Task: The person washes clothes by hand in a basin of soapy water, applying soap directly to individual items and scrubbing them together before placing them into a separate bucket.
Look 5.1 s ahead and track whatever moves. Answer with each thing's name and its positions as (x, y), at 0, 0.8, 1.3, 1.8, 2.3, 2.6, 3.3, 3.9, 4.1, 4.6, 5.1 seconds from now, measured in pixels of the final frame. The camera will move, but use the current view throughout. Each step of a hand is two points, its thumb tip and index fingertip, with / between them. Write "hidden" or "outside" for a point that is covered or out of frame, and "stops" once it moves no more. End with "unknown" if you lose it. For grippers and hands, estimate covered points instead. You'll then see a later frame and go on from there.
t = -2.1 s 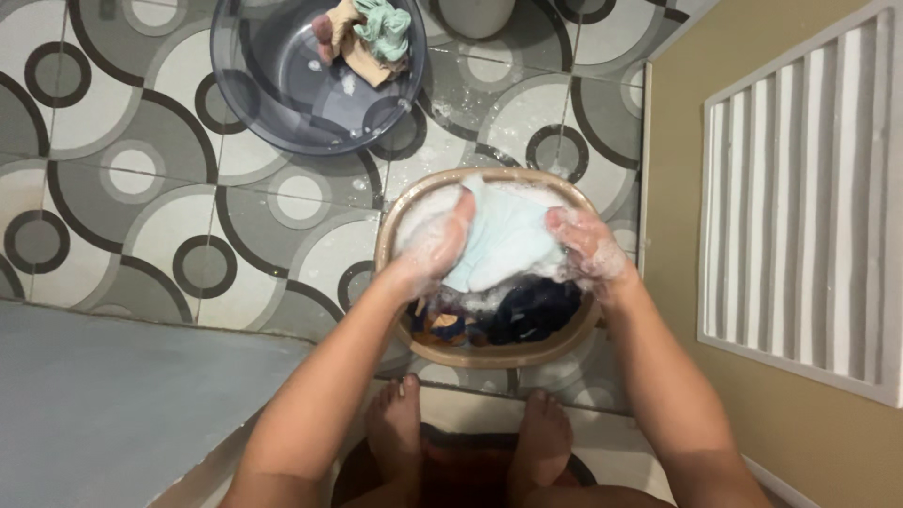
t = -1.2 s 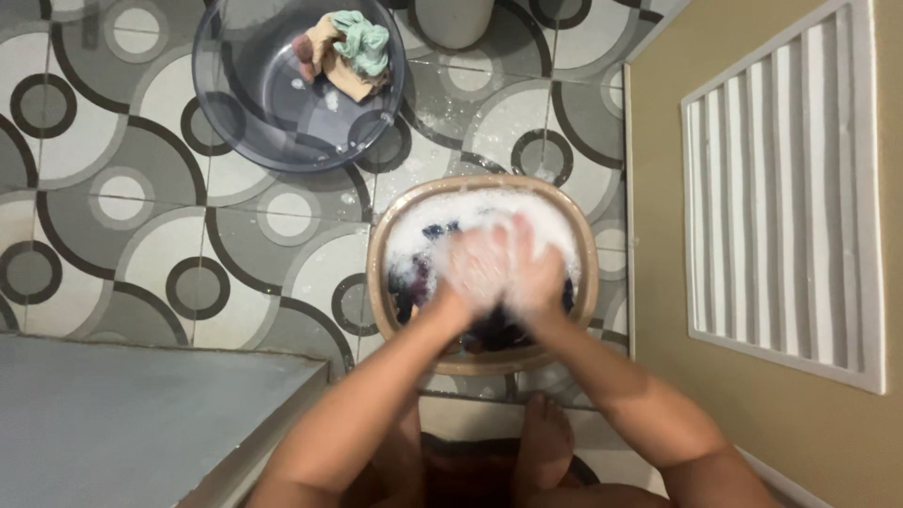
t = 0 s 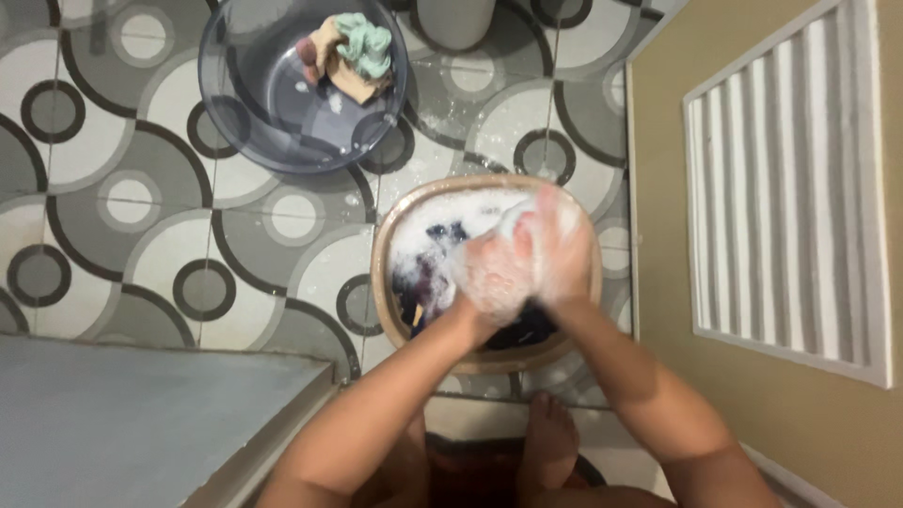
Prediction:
pale blue cloth: (519, 229) (541, 238) (539, 264) (533, 242) (525, 243) (532, 241) (509, 262) (537, 256) (523, 240) (538, 245) (539, 236)
left hand: (516, 225)/(528, 215) (530, 261)/(527, 237) (521, 240)/(531, 249) (526, 275)/(523, 257) (502, 249)/(498, 228) (498, 252)/(511, 220) (507, 299)/(502, 278) (520, 240)/(516, 250) (530, 248)/(525, 235) (531, 275)/(530, 262) (509, 246)/(509, 232)
right hand: (547, 206)/(529, 216) (603, 211)/(567, 210) (573, 245)/(559, 255) (557, 201)/(540, 221) (542, 226)/(526, 241) (563, 232)/(547, 205) (525, 256)/(512, 256) (587, 209)/(559, 213) (531, 237)/(534, 250) (557, 202)/(547, 221) (577, 190)/(548, 190)

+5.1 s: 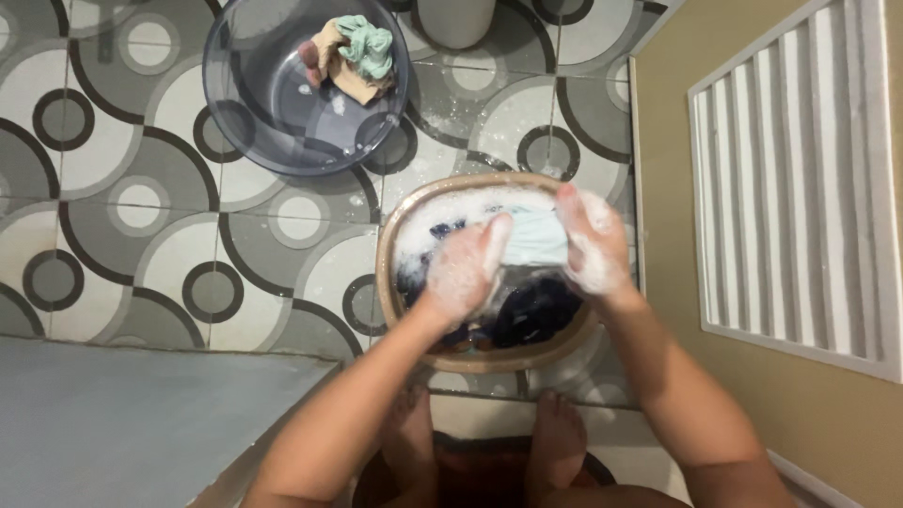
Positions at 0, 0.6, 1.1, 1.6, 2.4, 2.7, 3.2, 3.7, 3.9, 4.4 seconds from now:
pale blue cloth: (533, 238) (538, 267) (532, 263) (527, 263) (526, 250) (512, 237) (518, 226) (492, 237) (491, 240) (486, 248)
left hand: (503, 248)/(504, 235) (529, 250)/(510, 276) (523, 243)/(513, 268) (514, 252)/(512, 250) (500, 224)/(509, 228) (517, 233)/(511, 233) (515, 239)/(519, 250) (471, 238)/(475, 224) (484, 255)/(483, 242) (476, 233)/(478, 231)
right hand: (568, 191)/(540, 193) (565, 251)/(549, 261) (550, 274)/(527, 254) (535, 286)/(517, 260) (564, 256)/(554, 264) (539, 269)/(534, 255) (531, 222)/(525, 221) (503, 241)/(508, 242) (507, 252)/(507, 252) (506, 231)/(502, 229)

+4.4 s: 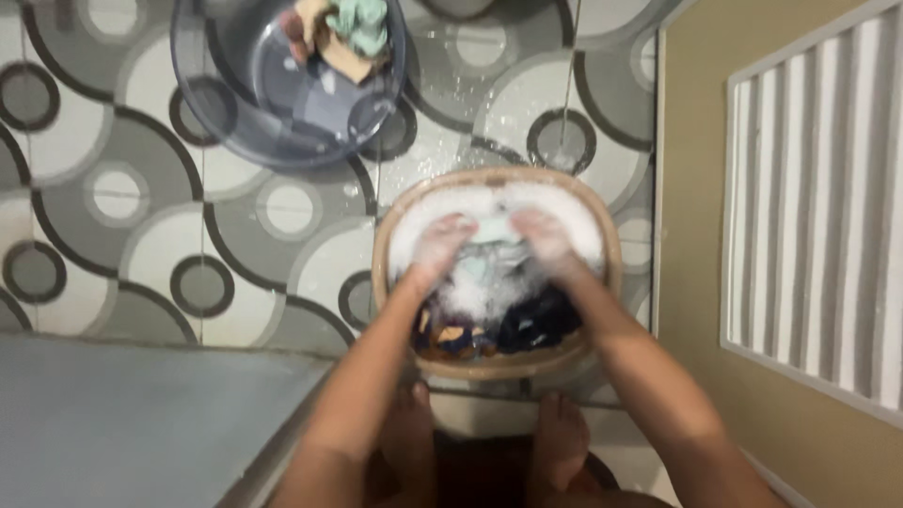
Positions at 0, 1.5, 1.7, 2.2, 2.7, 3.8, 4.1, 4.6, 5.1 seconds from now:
pale blue cloth: (492, 244) (556, 257) (542, 251) (547, 234) (552, 278) (557, 286) (523, 275) (540, 281) (557, 287)
left hand: (482, 232)/(484, 228) (532, 263)/(533, 256) (536, 244)/(535, 265) (538, 293)/(545, 260) (554, 262)/(548, 257) (545, 277)/(540, 268) (532, 282)/(528, 246) (532, 281)/(530, 257) (537, 279)/(541, 267)
right hand: (514, 225)/(510, 222) (621, 203)/(590, 238) (559, 244)/(557, 246) (569, 210)/(565, 215) (584, 255)/(565, 208) (562, 306)/(561, 304) (539, 280)/(536, 281) (555, 269)/(550, 282) (586, 288)/(582, 281)

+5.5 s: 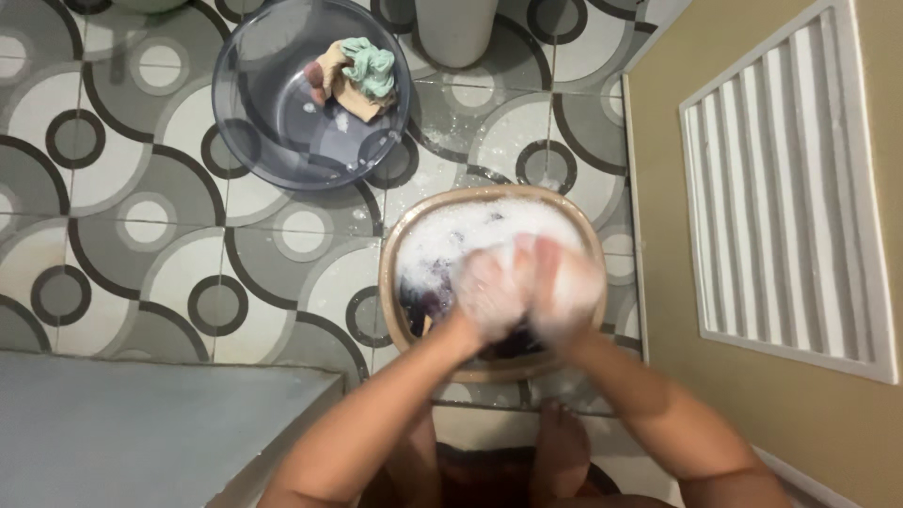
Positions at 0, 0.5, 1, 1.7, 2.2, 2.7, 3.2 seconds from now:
left hand: (536, 261)/(536, 248) (536, 270)/(537, 247) (537, 236)/(537, 236) (536, 233)/(536, 231) (520, 218)/(522, 220) (562, 285)/(568, 263) (553, 277)/(556, 271)
right hand: (549, 222)/(547, 223) (561, 222)/(546, 241) (609, 214)/(567, 231) (556, 263)/(522, 237) (568, 257)/(546, 253) (574, 236)/(550, 247) (559, 251)/(550, 258)

